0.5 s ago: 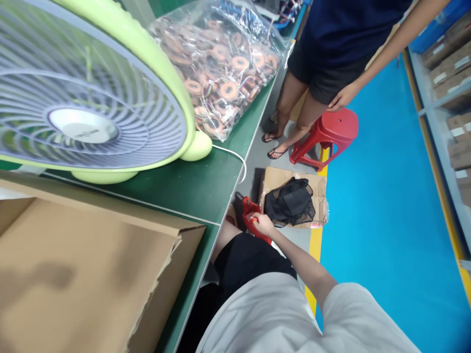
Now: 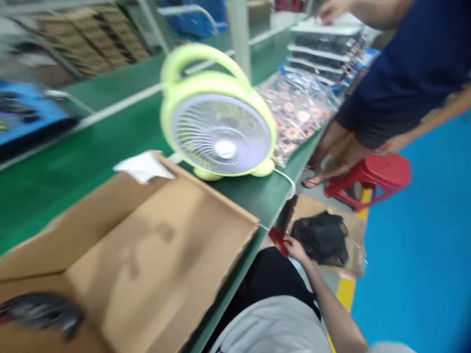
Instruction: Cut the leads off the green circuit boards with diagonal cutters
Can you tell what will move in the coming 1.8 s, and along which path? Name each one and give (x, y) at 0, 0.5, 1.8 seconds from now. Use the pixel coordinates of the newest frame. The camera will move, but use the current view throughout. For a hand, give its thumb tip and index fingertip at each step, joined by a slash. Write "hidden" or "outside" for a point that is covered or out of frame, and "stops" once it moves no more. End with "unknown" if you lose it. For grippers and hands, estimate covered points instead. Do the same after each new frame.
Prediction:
right hand: (284, 230)/(285, 227) (108, 345)/(72, 262) (73, 340)/(55, 299)

